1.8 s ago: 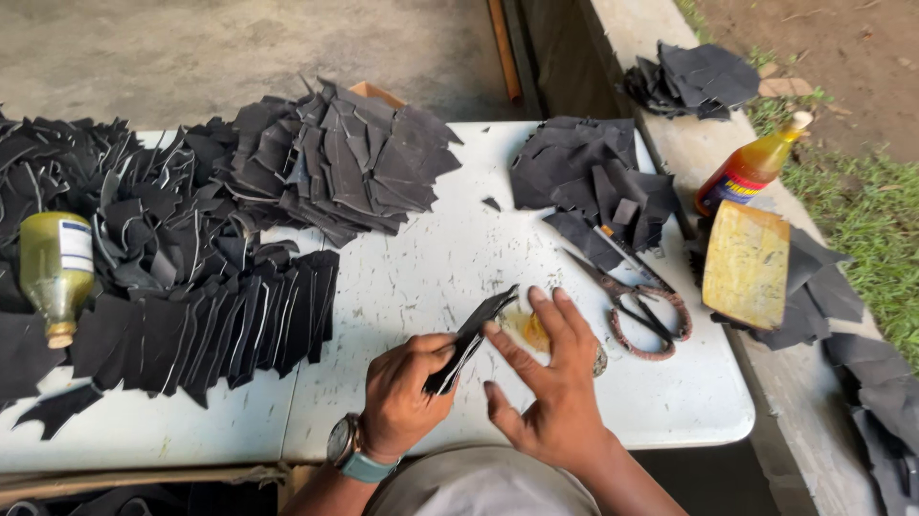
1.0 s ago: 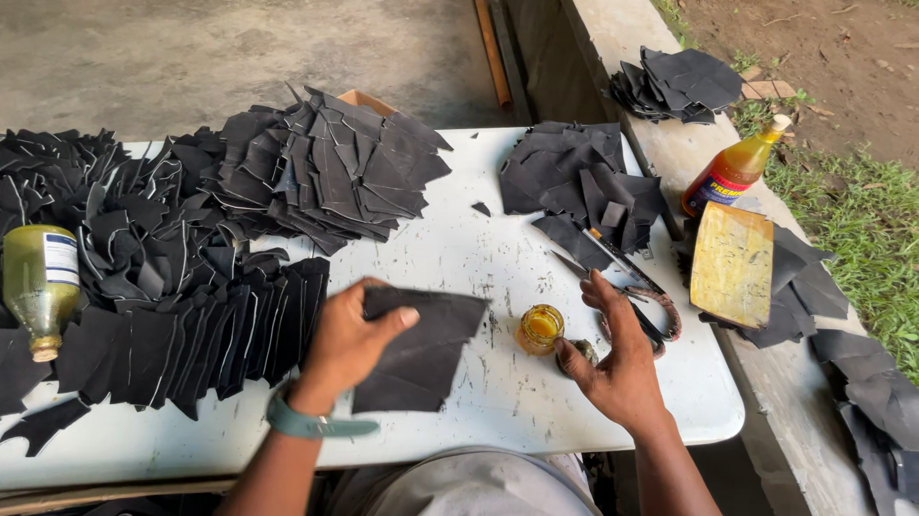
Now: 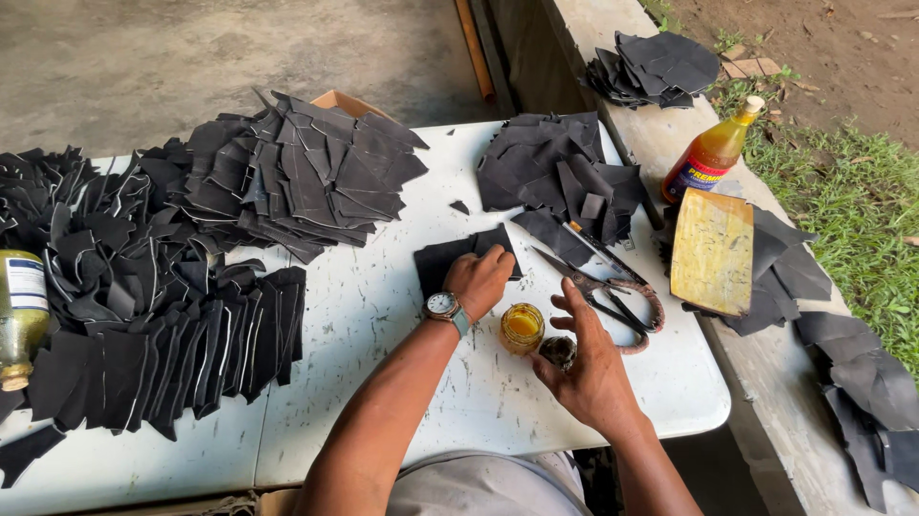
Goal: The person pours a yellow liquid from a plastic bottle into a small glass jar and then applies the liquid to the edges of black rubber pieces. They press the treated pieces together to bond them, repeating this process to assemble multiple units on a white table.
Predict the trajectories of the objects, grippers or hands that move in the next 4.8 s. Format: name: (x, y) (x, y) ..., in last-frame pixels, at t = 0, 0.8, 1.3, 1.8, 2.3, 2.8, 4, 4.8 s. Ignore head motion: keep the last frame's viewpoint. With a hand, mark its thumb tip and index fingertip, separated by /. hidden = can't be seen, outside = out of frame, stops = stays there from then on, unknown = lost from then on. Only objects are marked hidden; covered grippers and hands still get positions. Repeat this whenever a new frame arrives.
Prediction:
bunch of black rubber pieces: (457, 258) (482, 270) stops
bunch of black rubber pieces: (66, 378) (66, 378) (66, 378) (71, 362) outside (457, 356) (471, 359) (445, 350)
left hand: (496, 269)/(500, 271) (442, 281)/(451, 262) (75, 366)/(69, 349) (133, 377)/(119, 362) outside (417, 374)/(415, 311) (428, 348)/(414, 340) (423, 374)/(417, 362)
right hand: (533, 367)/(569, 277) (527, 362)/(560, 287) (492, 356)/(516, 284) (483, 368)/(498, 297) (468, 370)/(501, 286) (476, 358)/(500, 277) (497, 341)/(512, 286) (529, 378)/(534, 326)

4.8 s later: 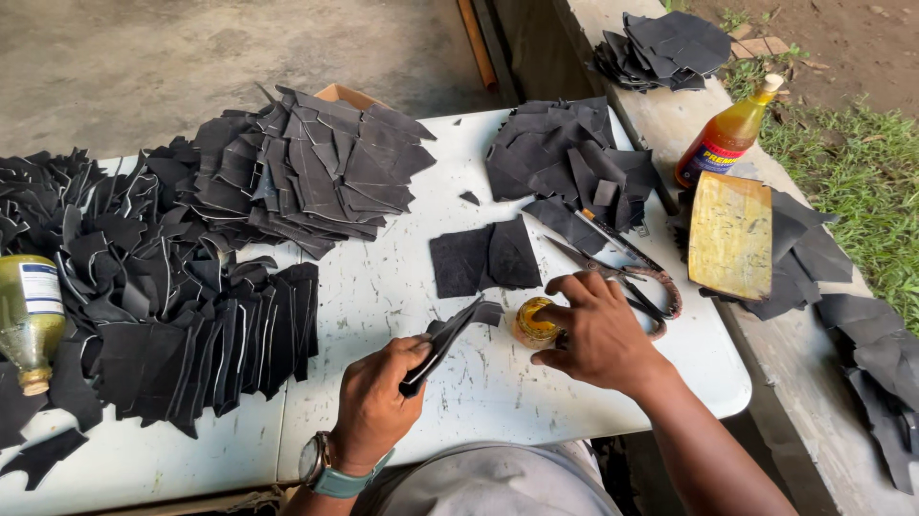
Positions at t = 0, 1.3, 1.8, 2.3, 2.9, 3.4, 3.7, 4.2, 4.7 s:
bunch of black rubber pieces: (448, 337) (455, 347) (442, 349) (444, 347) (460, 353) (460, 355) (465, 357) (487, 368) (471, 361)
left hand: (427, 361)/(420, 350) (442, 362)/(431, 366) (434, 360)/(419, 367) (430, 360)/(417, 368) (446, 370)/(433, 374) (442, 369)/(430, 374) (449, 373)/(435, 374) (456, 383)/(449, 366) (446, 382)/(451, 360)
right hand: (533, 363)/(537, 312) (505, 392)/(495, 325) (542, 346)/(544, 302) (539, 359)/(528, 314) (543, 377)/(524, 318) (524, 356)/(546, 288) (526, 335)/(547, 281) (533, 339)/(554, 275) (536, 354)/(545, 295)

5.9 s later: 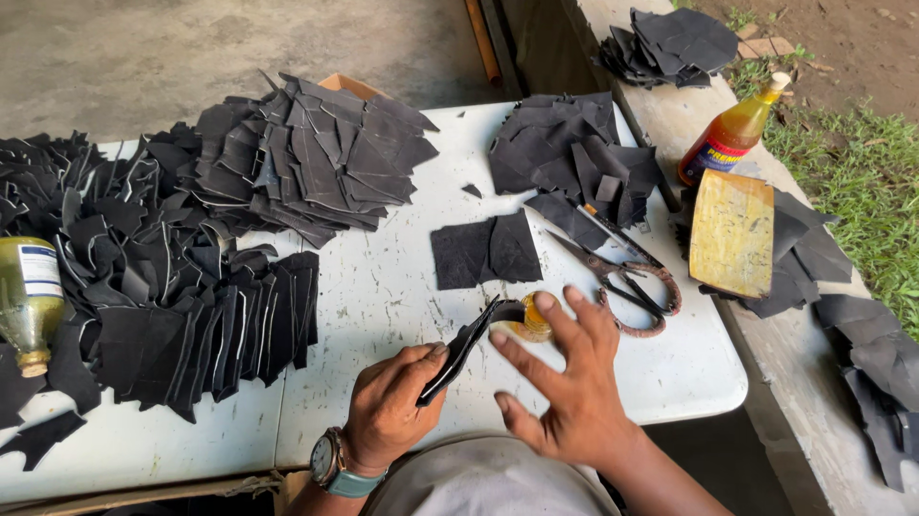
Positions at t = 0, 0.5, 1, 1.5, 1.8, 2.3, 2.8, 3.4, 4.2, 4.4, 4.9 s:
bunch of black rubber pieces: (464, 345) (465, 343) (461, 341) (451, 323) (451, 324) (454, 322) (466, 331) (457, 337) (447, 351) (453, 345) (451, 339)
left hand: (443, 363)/(441, 349) (438, 364)/(443, 338) (441, 367)/(435, 356) (421, 352)/(415, 341) (425, 350)/(415, 336) (421, 354)/(418, 343) (431, 357)/(432, 345) (438, 355)/(412, 336) (428, 366)/(416, 338) (434, 365)/(421, 341) (426, 365)/(417, 346)
right hand: (494, 403)/(489, 349) (494, 397)/(492, 342) (500, 351)/(502, 288) (549, 345)/(548, 306) (528, 355)/(527, 316) (546, 374)/(544, 332) (491, 415)/(482, 345) (465, 426)/(452, 366) (474, 401)/(452, 345) (475, 412)/(454, 361) (484, 401)/(474, 337)

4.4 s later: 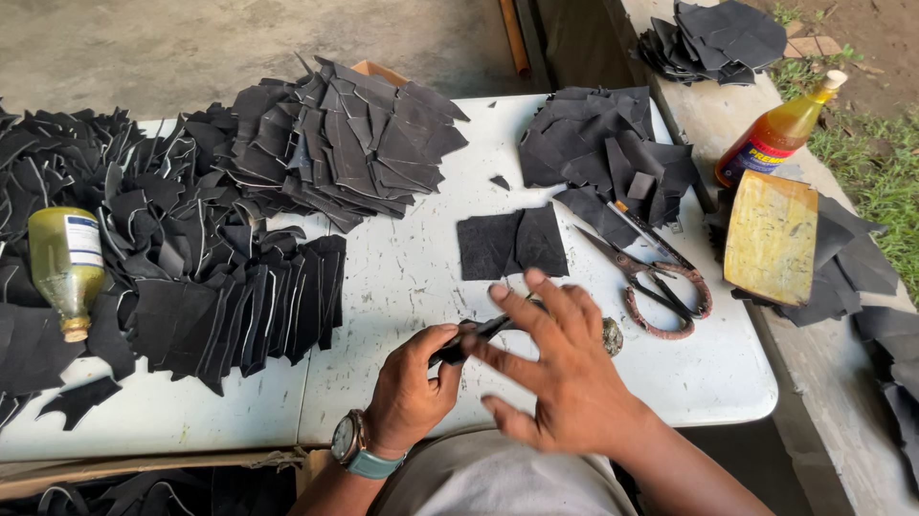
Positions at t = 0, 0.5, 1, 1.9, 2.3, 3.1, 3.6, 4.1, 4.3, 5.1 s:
right hand: (498, 399)/(479, 346) (508, 387)/(500, 324) (484, 410)/(469, 342) (484, 394)/(468, 328) (468, 402)/(465, 332) (500, 372)/(488, 315) (572, 333)/(559, 300) (540, 369)/(525, 322) (509, 407)/(472, 349) (491, 423)/(474, 352)

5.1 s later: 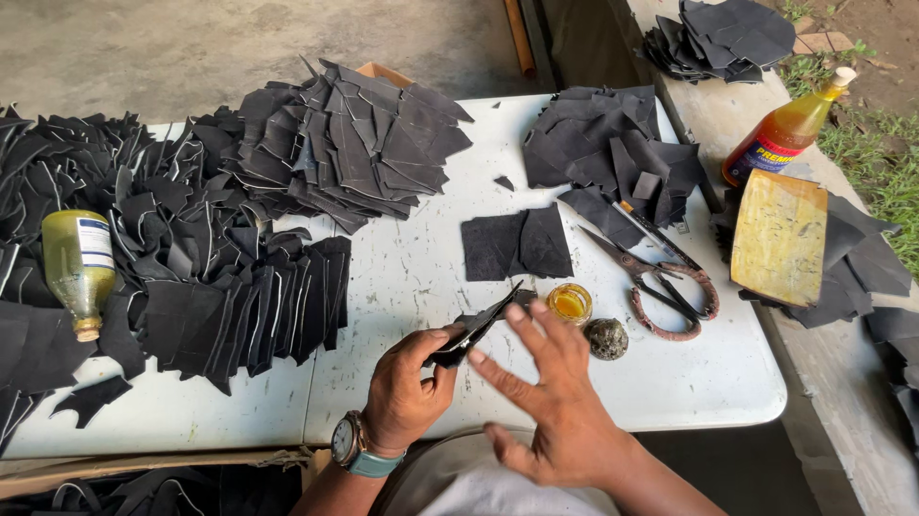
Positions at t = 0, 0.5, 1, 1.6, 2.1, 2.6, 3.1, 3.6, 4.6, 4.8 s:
bunch of black rubber pieces: (477, 327) (477, 327) (474, 324) (470, 324) (470, 330) (450, 314) (445, 306) (422, 317) (427, 160) (447, 246)
left hand: (447, 348)/(438, 332) (447, 352)/(442, 340) (443, 354)/(445, 339) (439, 358)/(433, 353) (442, 344)/(406, 323) (429, 325)/(389, 301) (422, 315)/(384, 289) (430, 295)/(437, 237) (459, 174)/(479, 148) (477, 230)/(487, 205)
right hand: (494, 423)/(477, 352) (501, 392)/(490, 326) (487, 424)/(467, 364) (498, 409)/(484, 338) (558, 331)/(574, 255) (592, 315)/(633, 244) (594, 313)/(640, 243) (604, 306)/(650, 237) (588, 261)/(623, 197) (554, 247)/(576, 179)

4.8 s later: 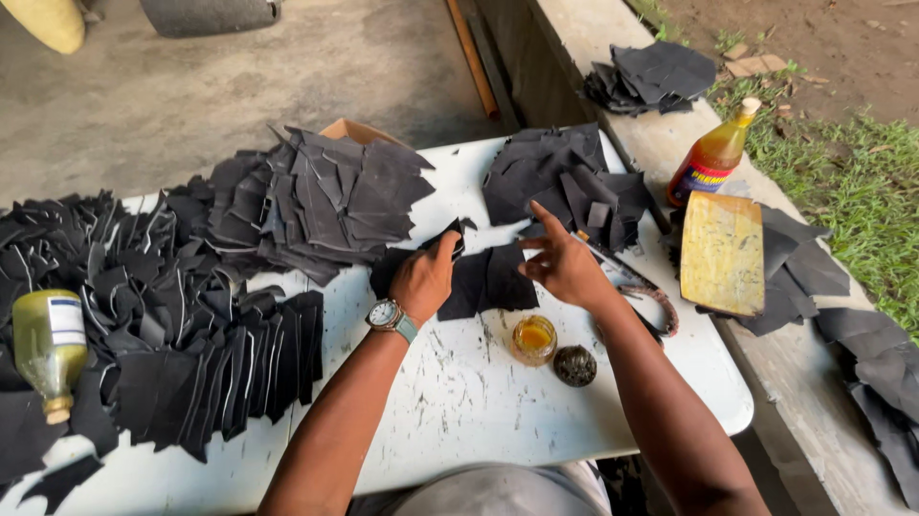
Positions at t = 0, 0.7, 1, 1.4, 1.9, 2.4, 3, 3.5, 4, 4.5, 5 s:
bunch of black rubber pieces: (424, 275) (435, 295) (452, 286) (453, 289) (442, 277) stops
bunch of black rubber pieces: (152, 393) (152, 393) (152, 393) (152, 393) (136, 387) (122, 382) (95, 388) (411, 383) (460, 352) (464, 364) (469, 369)
left hand: (449, 258)/(455, 233) (454, 274)/(469, 233) (468, 259)/(485, 230) (463, 259)/(481, 219) (193, 304)/(179, 285) (166, 419)/(136, 403) (52, 426)/(38, 418) (362, 369)/(363, 355) (439, 361)/(417, 315) (445, 366)/(425, 331) (451, 373)/(442, 333)
right hand: (523, 268)/(537, 201) (516, 285)/(515, 211) (514, 287)/(512, 213) (511, 286)/(508, 213) (545, 259)/(557, 197) (465, 323)/(470, 255) (473, 341)/(474, 272) (462, 382)/(473, 263) (511, 335)/(537, 273) (507, 341)/(526, 281) (509, 350)/(528, 293)

